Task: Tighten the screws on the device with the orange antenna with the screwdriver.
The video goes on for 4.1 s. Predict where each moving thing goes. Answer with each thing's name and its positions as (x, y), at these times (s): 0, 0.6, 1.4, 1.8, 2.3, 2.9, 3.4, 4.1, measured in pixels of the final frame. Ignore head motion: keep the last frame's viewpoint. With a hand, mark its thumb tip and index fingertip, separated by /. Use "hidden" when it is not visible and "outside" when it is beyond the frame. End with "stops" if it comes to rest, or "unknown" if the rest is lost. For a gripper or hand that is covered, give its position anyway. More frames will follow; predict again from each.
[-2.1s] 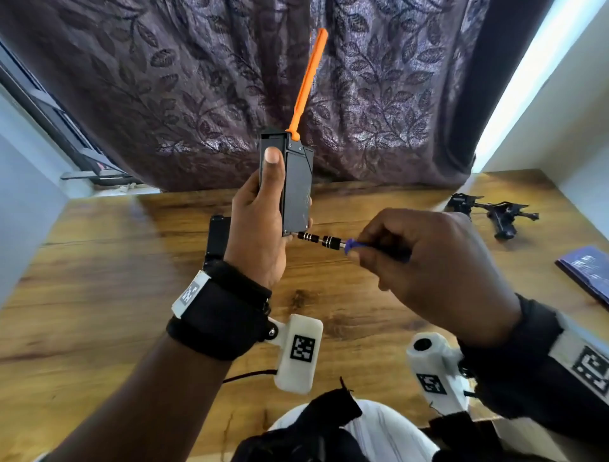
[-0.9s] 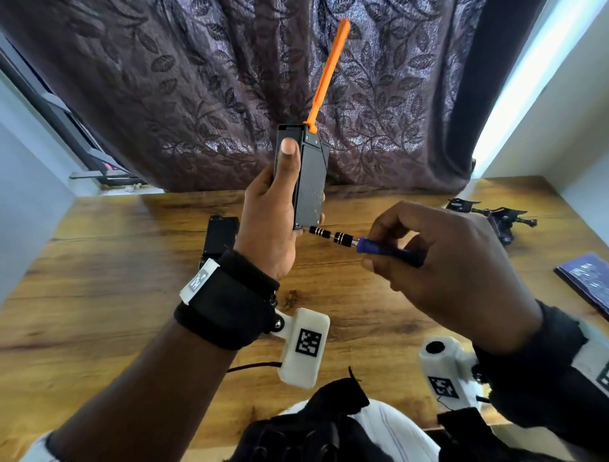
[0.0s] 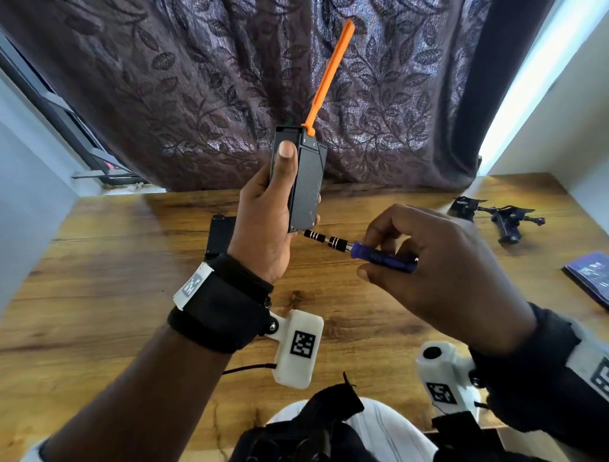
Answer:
black device with orange antenna: (304, 180) (310, 185) (296, 188) (290, 191) (286, 199) (288, 199) (291, 204) (274, 233)
blue and black screwdriver: (360, 251) (365, 252) (352, 265) (344, 270) (339, 268) (342, 272) (345, 276) (338, 296)
small metal screwdriver bit: (300, 231) (305, 237) (292, 244) (284, 247) (281, 250) (284, 252) (287, 258) (283, 281)
left hand: (285, 149)/(318, 158) (290, 156)/(324, 164) (274, 158)/(309, 168) (270, 161)/(303, 167) (263, 168)/(297, 176) (265, 168)/(298, 177) (268, 176)/(298, 180) (295, 237)/(279, 217)
right hand: (357, 277)/(368, 250) (366, 244)/(378, 262) (350, 284)/(363, 263) (340, 295)/(360, 266) (341, 295)/(346, 263) (344, 292)/(352, 260) (344, 274)/(356, 268) (339, 280)/(350, 301)

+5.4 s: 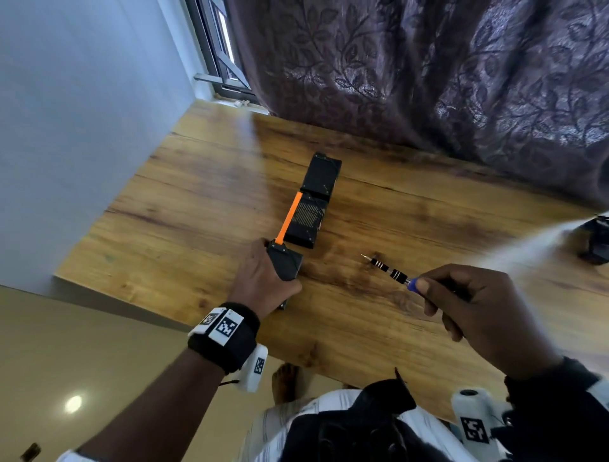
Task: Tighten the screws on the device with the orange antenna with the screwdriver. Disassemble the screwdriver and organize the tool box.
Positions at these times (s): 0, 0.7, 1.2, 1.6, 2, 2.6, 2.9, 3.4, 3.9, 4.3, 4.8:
blue and black screwdriver: (413, 284) (472, 279) (605, 308) outside outside outside stops
small metal screwdriver bit: (365, 257) (398, 248) (461, 266) (489, 266) stops
left hand: (298, 285)/(273, 249) (308, 263)/(271, 227) (388, 269)/(372, 246) (440, 285)/(424, 267) (475, 290)/(466, 271) (578, 325)/(571, 300) (563, 322)/(560, 299) (575, 354)/(606, 298) (564, 369)/(587, 322) (544, 361)/(575, 323) (576, 314)/(595, 288)
right hand: (421, 283)/(417, 293) (435, 287)/(433, 288) (486, 297)/(490, 305) (499, 298)/(506, 305) (504, 301)/(516, 309) outside outside (608, 391)/outside (570, 373)/(598, 337) (579, 367)/(594, 340) outside

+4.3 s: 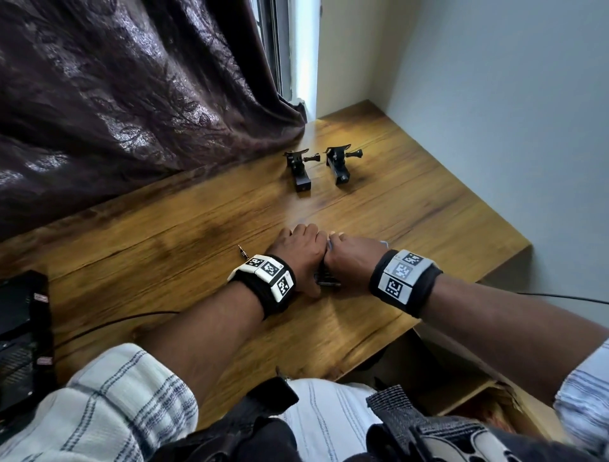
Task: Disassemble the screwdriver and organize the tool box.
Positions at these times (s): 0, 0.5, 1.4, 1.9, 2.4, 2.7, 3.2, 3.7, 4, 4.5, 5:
blue and black screwdriver: (245, 256) (245, 256) (245, 256) (245, 256) (245, 256) (245, 256) (245, 256) (245, 256) (245, 256) (245, 256) (255, 269)
screwdriver bit case with clear lid: (347, 262) (332, 259) stops
blue bit holder strip: hidden hidden hidden hidden hidden hidden hidden (349, 251) (243, 313) (236, 320) (236, 320)
left hand: (318, 292)/(319, 244) (306, 244)/(308, 213) (266, 262)/(259, 232) (249, 291)/(241, 259) (299, 297)/(274, 252) (306, 296)/(287, 241) (304, 295)/(288, 234) (296, 282)/(277, 233) (209, 311)/(203, 279) (186, 310)/(182, 281) (171, 282)/(161, 255)
right hand: (329, 281)/(329, 250) (334, 227)/(332, 222) (345, 206)/(327, 195) (375, 248)/(370, 247) (387, 250)/(379, 249) (375, 254)/(373, 254) (367, 253)/(371, 260) (358, 244)/(361, 247) (248, 296)/(245, 298) (236, 265)/(237, 269) (235, 256)/(246, 251)

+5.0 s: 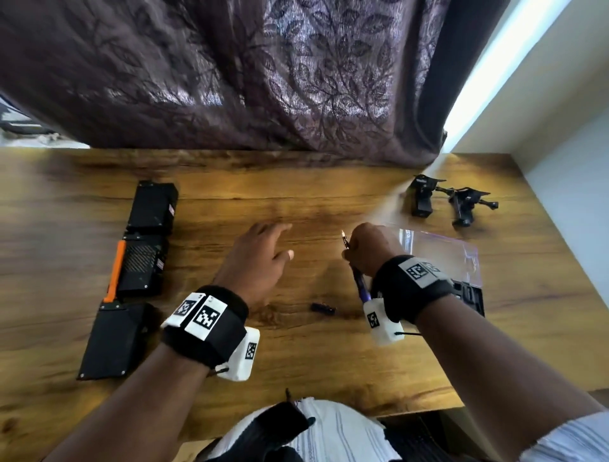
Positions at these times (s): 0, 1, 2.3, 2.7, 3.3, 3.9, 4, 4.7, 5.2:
blue and black screwdriver: (356, 271) (256, 193) (283, 272) (289, 289) (275, 295) stops
blue bit holder strip: (323, 309) (323, 309) (323, 309) (323, 309) (323, 309) (320, 310) (322, 311) (336, 261) (332, 257)
small metal screwdriver bit: (344, 234) (318, 191) (365, 278) (377, 311) (361, 320) (351, 290) (349, 285) (335, 241) (332, 241)
left hand: (292, 249)/(290, 222) (299, 208)/(301, 219) (276, 261)/(293, 255) (293, 294)/(286, 276) (309, 312)/(310, 287) (315, 314)/(315, 300) (314, 311)/(314, 303) (325, 258)/(325, 249) (320, 254)/(321, 245)
right hand: (343, 250)/(353, 250) (311, 197)/(307, 195) (372, 273)/(369, 276) (384, 309)/(383, 310) (369, 321)/(366, 319) (332, 310)/(329, 309) (334, 312)/(332, 312) (348, 240)/(348, 233) (340, 240)/(337, 234)

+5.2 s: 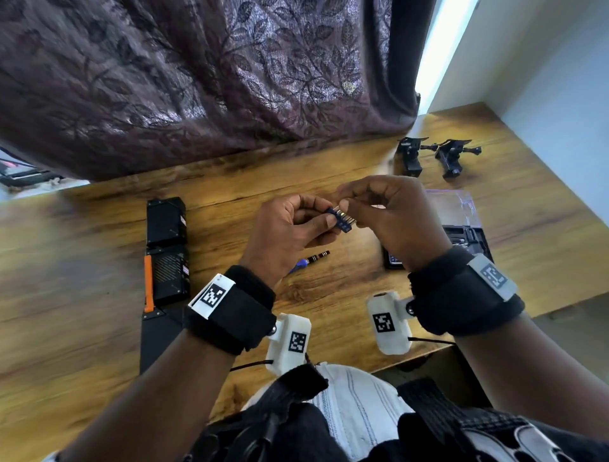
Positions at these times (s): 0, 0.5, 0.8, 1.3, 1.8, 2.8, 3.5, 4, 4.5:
blue bit holder strip: (341, 220) (346, 238) (354, 246) (356, 244) (419, 250) (475, 253) (472, 251) hidden hidden
left hand: (330, 219)/(328, 212) (339, 233)/(339, 226) (347, 240)/(346, 233) (347, 242)/(347, 235) (379, 254)/(377, 241) (400, 273)/(382, 226) (377, 231)/(371, 211) (365, 210)/(357, 192) (376, 184)/(357, 143)
right hand: (344, 203)/(341, 198) (351, 219)/(347, 218) (354, 231)/(355, 230) (368, 239)/(366, 242) (428, 251)/(429, 253) (474, 253)/(479, 259) (474, 211)/(483, 226) (448, 151)/(435, 134) (415, 141)/(414, 142)

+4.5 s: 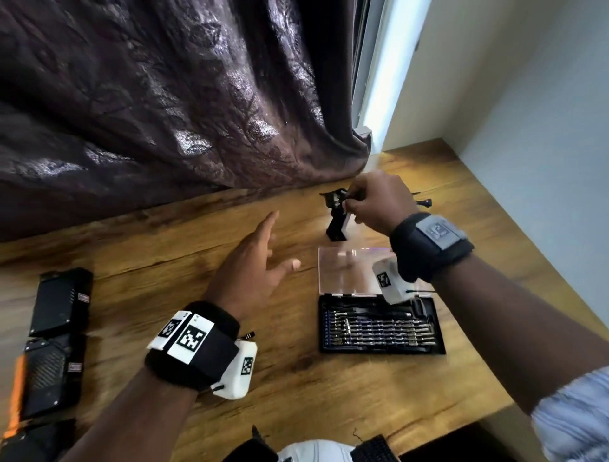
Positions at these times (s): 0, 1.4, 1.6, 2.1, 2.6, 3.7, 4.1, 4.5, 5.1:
black clamp mount with thumbscrew: (338, 212) (323, 303) (324, 307) (330, 313) (321, 319) (225, 301) (207, 285) stops
left hand: (299, 261)/(278, 210) (325, 276)/(331, 246) (329, 277)/(338, 248) (333, 279)/(342, 253) (320, 289)/(333, 255) (228, 286)/(229, 270) (208, 278)/(207, 261) (210, 285)/(203, 265) (259, 325)/(257, 296)
right hand: (351, 201)/(351, 201) (336, 293)/(340, 265) (336, 295)/(343, 268) (342, 303)/(348, 274) (331, 307)/(334, 278) (296, 301)/(289, 285) (304, 308)/(298, 298) (310, 312)/(305, 305) (422, 301)/(409, 300)

